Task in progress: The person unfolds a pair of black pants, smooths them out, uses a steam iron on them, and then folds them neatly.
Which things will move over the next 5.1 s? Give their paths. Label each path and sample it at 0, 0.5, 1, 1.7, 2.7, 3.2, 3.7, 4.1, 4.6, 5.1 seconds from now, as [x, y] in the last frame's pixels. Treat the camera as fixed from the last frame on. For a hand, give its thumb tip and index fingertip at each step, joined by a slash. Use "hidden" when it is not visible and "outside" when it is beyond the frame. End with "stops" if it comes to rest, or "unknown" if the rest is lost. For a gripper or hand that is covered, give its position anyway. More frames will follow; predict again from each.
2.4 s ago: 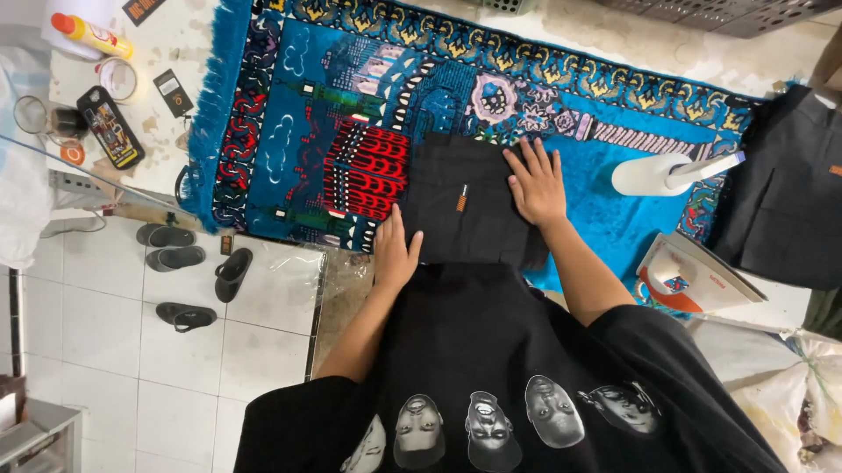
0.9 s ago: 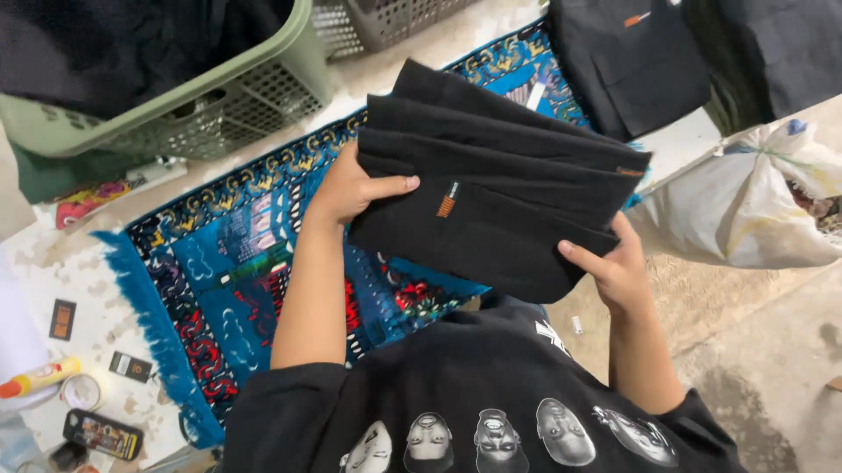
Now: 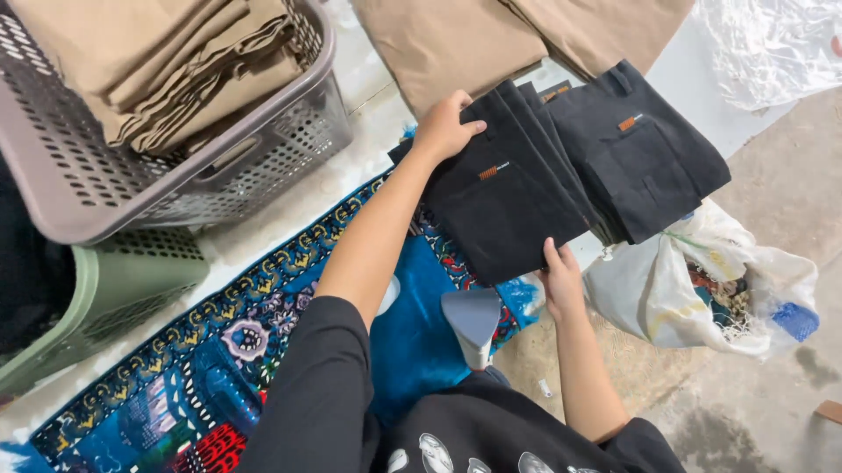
folded black cargo shorts: [507, 184] [502, 183] [500, 178] [481, 185] stops
black cargo shorts: hidden hidden hidden outside outside outside outside outside outside [12, 230]
left hand: [483, 124]/[470, 105] [469, 162]/[446, 128] [458, 157]/[431, 134] [246, 387]/[233, 365] outside outside [221, 440]/[185, 435] [243, 430]/[203, 427] stops
right hand: [550, 239]/[545, 229] [550, 234]/[558, 231] [518, 220]/[545, 184] [564, 380]/[568, 381] [376, 368]/[382, 339] [378, 371]/[386, 340] [342, 370]/[346, 356] [14, 250]/[11, 221] outside [18, 190]/outside

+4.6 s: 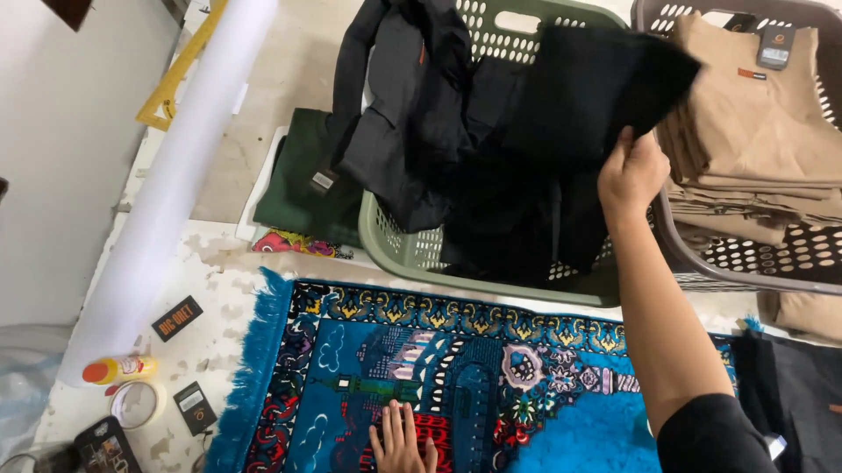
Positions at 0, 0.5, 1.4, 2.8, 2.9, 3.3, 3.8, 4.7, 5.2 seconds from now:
black cargo shorts: [553, 145] [537, 174] [532, 207] [511, 209] [511, 209] [512, 209] [565, 223] [529, 389] outside
left hand: [432, 436]/[407, 403] [433, 434]/[406, 399] [430, 429]/[405, 398] [433, 433]/[405, 401] [432, 432]/[405, 400] [434, 433]/[407, 400] [435, 433]/[410, 402] [460, 422]/[498, 406] outside
right hand: [630, 133]/[630, 140] [581, 161]/[633, 111] [472, 301]/[447, 289] [587, 188]/[594, 157] [558, 194]/[588, 155] [544, 204]/[588, 193] [742, 197]/[750, 172] outside outside

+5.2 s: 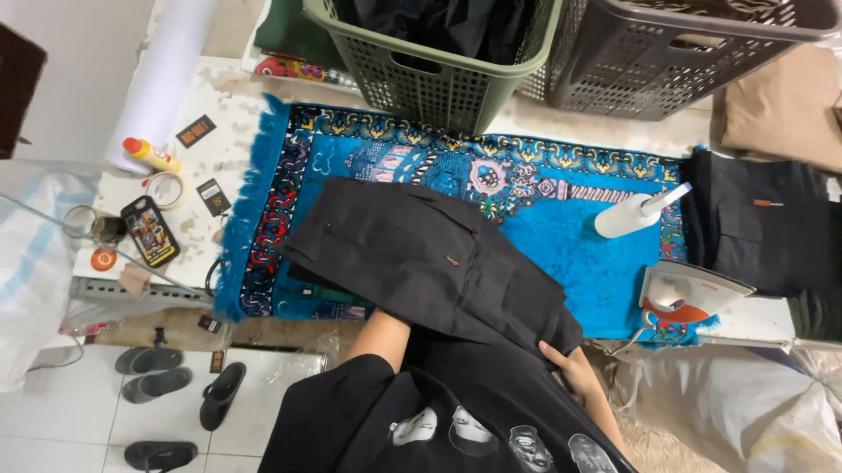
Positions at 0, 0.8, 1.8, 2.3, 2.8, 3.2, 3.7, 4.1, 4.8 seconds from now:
black cargo shorts: [428, 263] [457, 281] [456, 263] [448, 264] [446, 275] [447, 279] [448, 270] [451, 279] [452, 267]
left hand: [368, 280]/[403, 267] [356, 298]/[350, 276] [393, 292]/[387, 272] [392, 260]/[395, 243] [349, 282]/[357, 272] [342, 272]/[342, 274] [300, 267]/[290, 256] [303, 311]/[304, 302] [503, 341]/[505, 271]
right hand: [543, 342]/[547, 324] [557, 320]/[568, 299] [491, 259]/[489, 260] [473, 336]/[492, 306] [560, 272]/[580, 263] [575, 264]/[591, 258] [627, 276]/[619, 273] [618, 327]/[614, 306] [547, 348]/[565, 320]

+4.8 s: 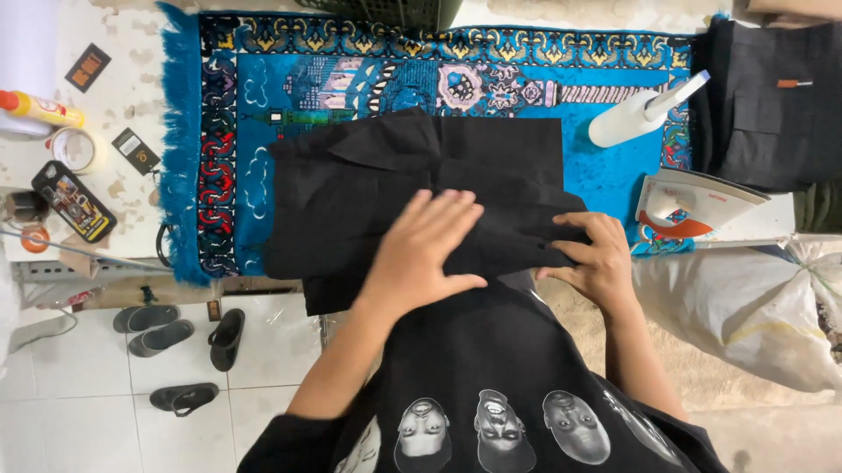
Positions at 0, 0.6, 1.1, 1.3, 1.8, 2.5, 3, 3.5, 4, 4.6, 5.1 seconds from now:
left hand: [484, 284]/[481, 207] [494, 279]/[493, 247] [485, 278]/[470, 259] [485, 284]/[467, 259] [474, 272]/[459, 275] [476, 275]/[468, 273] [454, 280]/[450, 279] [540, 264]/[536, 221] [496, 243]/[498, 242] [429, 213]/[415, 210] [483, 299]/[469, 223]
right hand: [534, 280]/[552, 248] [501, 251]/[519, 255] [515, 243]/[534, 254] [519, 231]/[537, 249] [469, 254]/[482, 253] [543, 203]/[556, 227] [564, 236]/[557, 196] [526, 244]/[536, 224] [541, 230]/[552, 221] [549, 213]/[549, 205] [527, 240]/[529, 238]

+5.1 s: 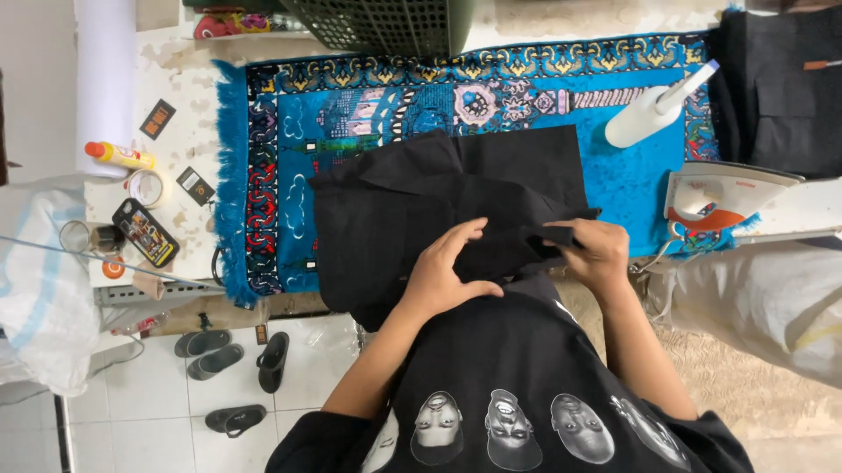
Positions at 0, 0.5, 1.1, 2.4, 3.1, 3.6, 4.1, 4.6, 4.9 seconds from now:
black cargo shorts: [447, 217] [446, 218] [428, 214] [391, 421] [418, 238] [422, 170] [424, 158] [439, 167] [454, 165]
left hand: [503, 292]/[484, 220] [334, 299]/[339, 291] [300, 295]/[293, 282] outside [130, 238]/[150, 234] [401, 167]/[385, 141] [484, 124]/[492, 108] [554, 117]/[554, 98] [560, 103]/[560, 57]
right hand: [544, 235]/[546, 233] [588, 236]/[588, 249] [627, 226]/[617, 238] [573, 361]/[571, 375] [661, 159]/[658, 186] [503, 170]/[527, 141] [554, 180]/[573, 172] [574, 191]/[575, 192] [587, 177]/[589, 181]

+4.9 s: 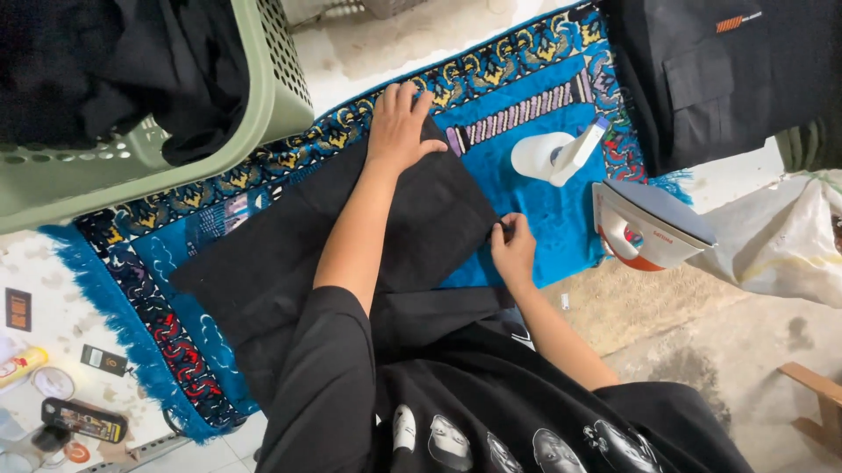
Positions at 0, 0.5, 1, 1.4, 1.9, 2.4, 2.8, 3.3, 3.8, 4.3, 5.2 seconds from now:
black cargo shorts: [355, 263] [369, 253] [368, 260] [354, 255] [343, 259] [350, 260] [349, 263] [346, 270] [342, 284] stops
white spray bottle: [553, 156] [553, 156] [553, 156] [553, 156] [553, 156] [553, 156] [553, 156] [553, 156] [553, 156] [553, 156] [524, 312]
left hand: [446, 146]/[426, 98] [415, 122]/[407, 106] [425, 126]/[409, 118] [427, 120]/[405, 125] [430, 118]/[400, 119] [418, 114]/[412, 113] [440, 148]/[441, 115] [441, 183]/[444, 151] [424, 304]/[415, 275] [429, 309]/[414, 273] [440, 264]/[424, 226]
right hand: [499, 224]/[502, 226] [485, 223]/[505, 214] [492, 227]/[513, 215] [495, 230]/[515, 214] [450, 226]/[463, 185] [449, 226]/[462, 185] [447, 225]/[460, 184] [504, 278]/[508, 252] [566, 285]/[570, 290] [552, 285]/[558, 285] [490, 298]/[502, 280]

